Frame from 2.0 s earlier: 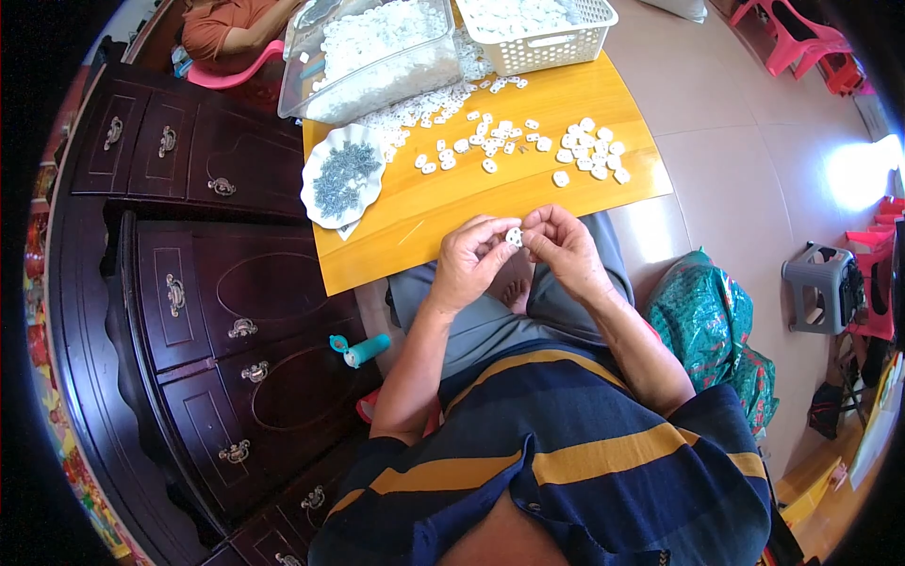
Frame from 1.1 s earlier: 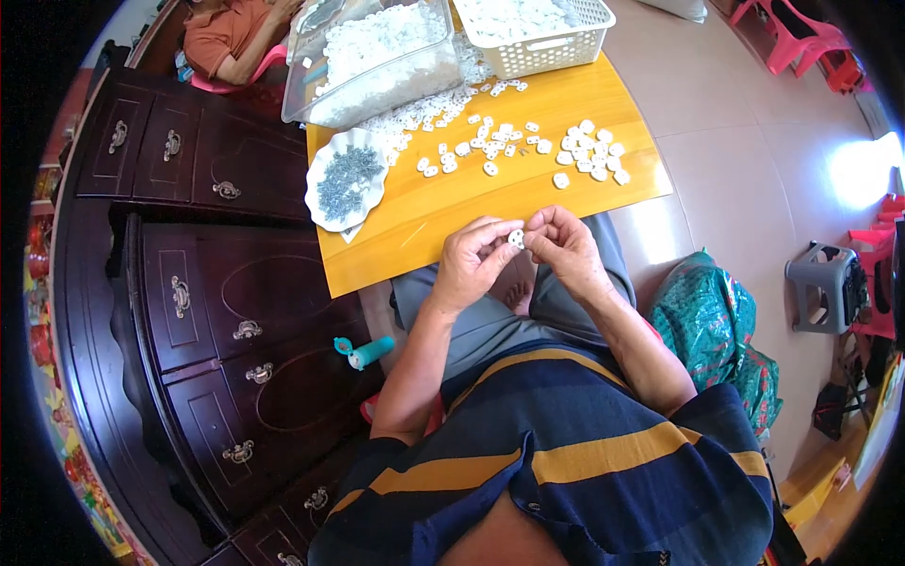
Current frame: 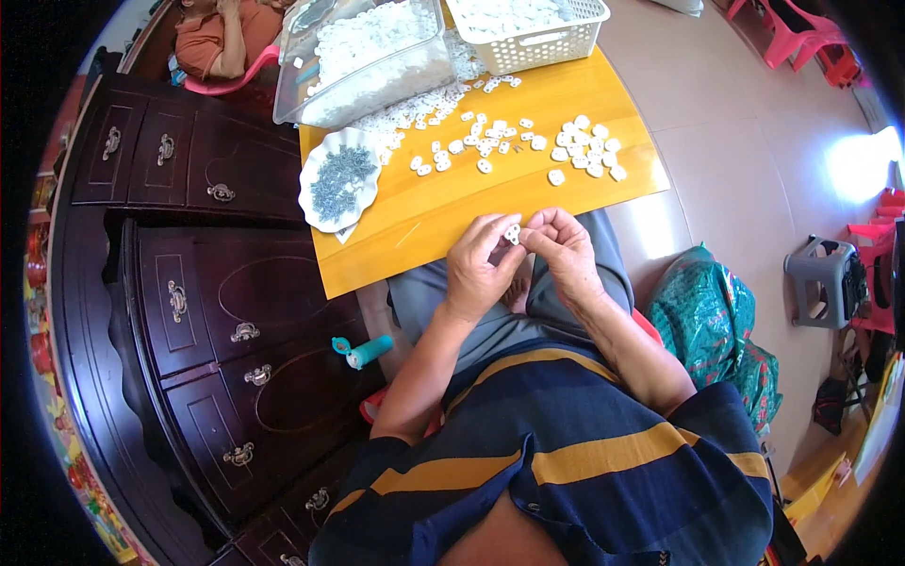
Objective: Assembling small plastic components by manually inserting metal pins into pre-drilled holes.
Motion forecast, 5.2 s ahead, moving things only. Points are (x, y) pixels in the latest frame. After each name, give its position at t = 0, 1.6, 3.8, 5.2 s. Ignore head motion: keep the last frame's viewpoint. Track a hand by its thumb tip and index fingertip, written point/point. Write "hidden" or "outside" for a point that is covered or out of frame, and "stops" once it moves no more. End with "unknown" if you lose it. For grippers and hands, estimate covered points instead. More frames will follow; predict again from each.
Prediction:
white plastic housing with holes: (512, 233) (519, 229) (576, 177) (576, 177)
left hand: (521, 245)/(516, 218) (531, 234)/(527, 215) (528, 175)/(527, 151) (535, 237)/(532, 222)
right hand: (523, 234)/(530, 226) (532, 224)/(539, 219) outside (535, 139)/(537, 133)

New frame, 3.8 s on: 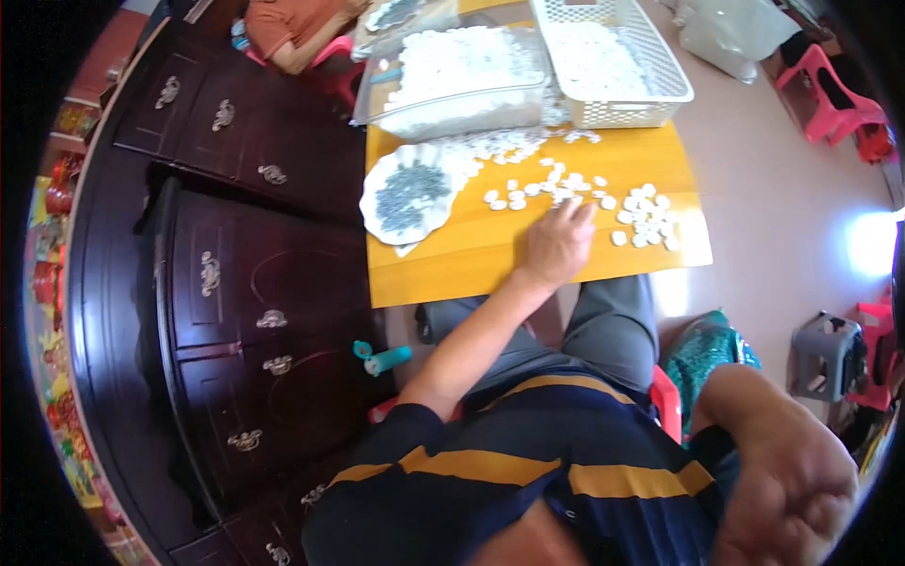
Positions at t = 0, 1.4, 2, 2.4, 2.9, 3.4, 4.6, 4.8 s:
left hand: (594, 228)/(597, 204) (589, 287)/(591, 273) (577, 273)/(576, 274) (575, 274)/(575, 269) (568, 277)/(572, 274) (563, 279)/(568, 275) (563, 281)/(563, 258) (562, 280)/(562, 257)
right hand: outside (606, 195)/(608, 189) (612, 199)/(618, 198) (589, 268)/(585, 270) (584, 281)/(579, 276) (580, 283)/(584, 272) (577, 283)/(587, 281) unknown

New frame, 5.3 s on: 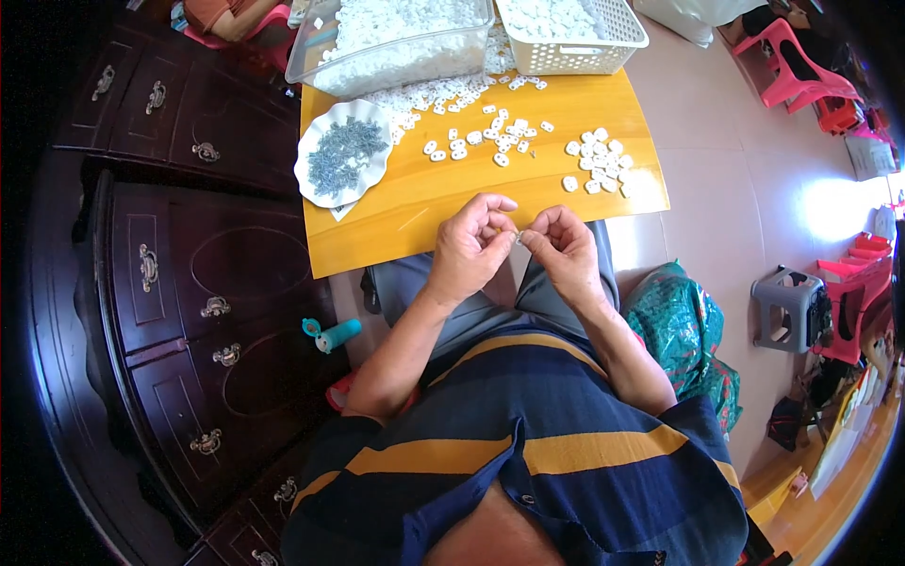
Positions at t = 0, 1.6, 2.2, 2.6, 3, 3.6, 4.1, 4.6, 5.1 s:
white plastic housing with holes: (502, 160) hidden (505, 218) (508, 221) (514, 225) (518, 227) (521, 226) (523, 229) (528, 222)
left hand: (511, 233)/(511, 208) (500, 182)/(494, 172) (498, 218)/(506, 211) (501, 221)/(510, 214) (511, 225)/(516, 215) (518, 232)/(525, 217) (531, 239)/(528, 213) (530, 241)/(529, 218) (535, 233)/(535, 209)
right hand: (523, 235)/(531, 233) (538, 226)/(543, 223) (522, 225)/(528, 222) (523, 227)/(528, 225) (523, 226)/(528, 224) (524, 228)/(530, 220) (534, 220)/(540, 215) (536, 218)/(537, 219) (539, 213)/(543, 211)

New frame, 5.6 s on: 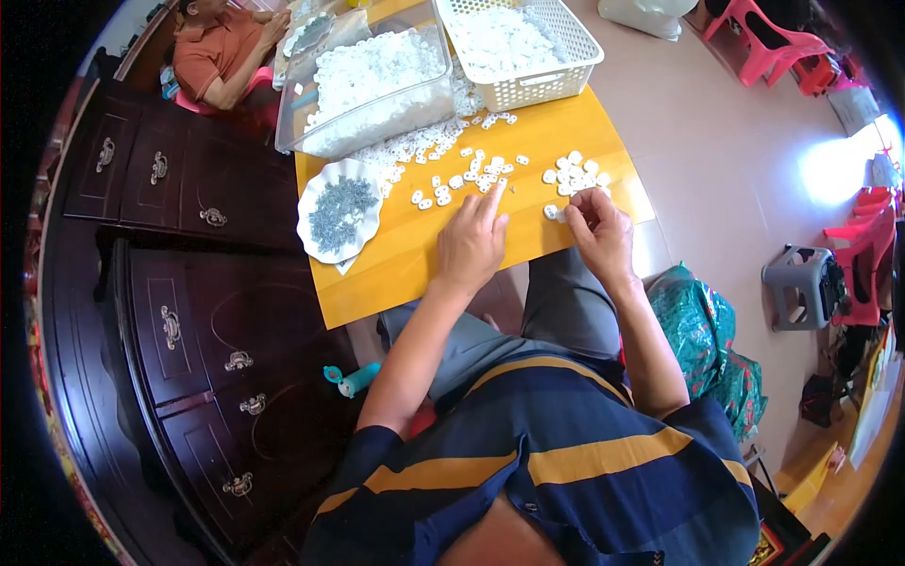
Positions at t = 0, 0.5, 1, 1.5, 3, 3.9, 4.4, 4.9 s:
left hand: (504, 219)/(500, 187) (512, 201)/(509, 175) (505, 216)/(506, 193) (502, 236)/(500, 212) (487, 239)/(486, 241) (499, 255)/(499, 247) stops
right hand: (571, 208)/(576, 207) (578, 199)/(583, 196) (578, 185)/(582, 182) (525, 152)/(530, 150) (529, 237)/(531, 235) (521, 251)/(517, 244) (517, 259)/(513, 251) (514, 262)/(512, 255)

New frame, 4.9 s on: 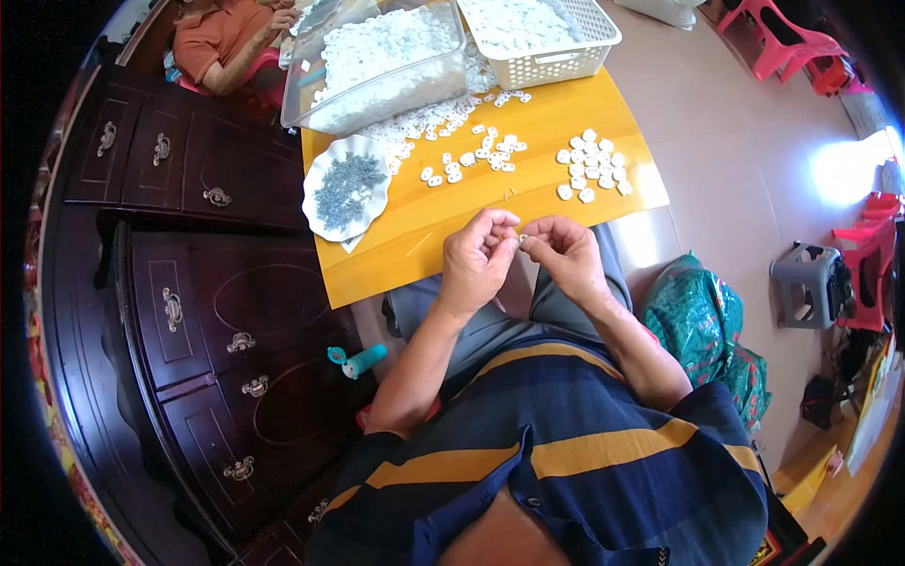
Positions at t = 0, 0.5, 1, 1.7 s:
small white plastic insert: (522, 239) (523, 238) (543, 225) (549, 224)
left hand: (511, 238)/(513, 223) (516, 239)/(521, 222) (490, 190)/(494, 176) (490, 166)/(490, 163)
right hand: (525, 243)/(524, 235) (526, 243)/(525, 237) (544, 229)/(544, 221) (552, 227)/(551, 222)

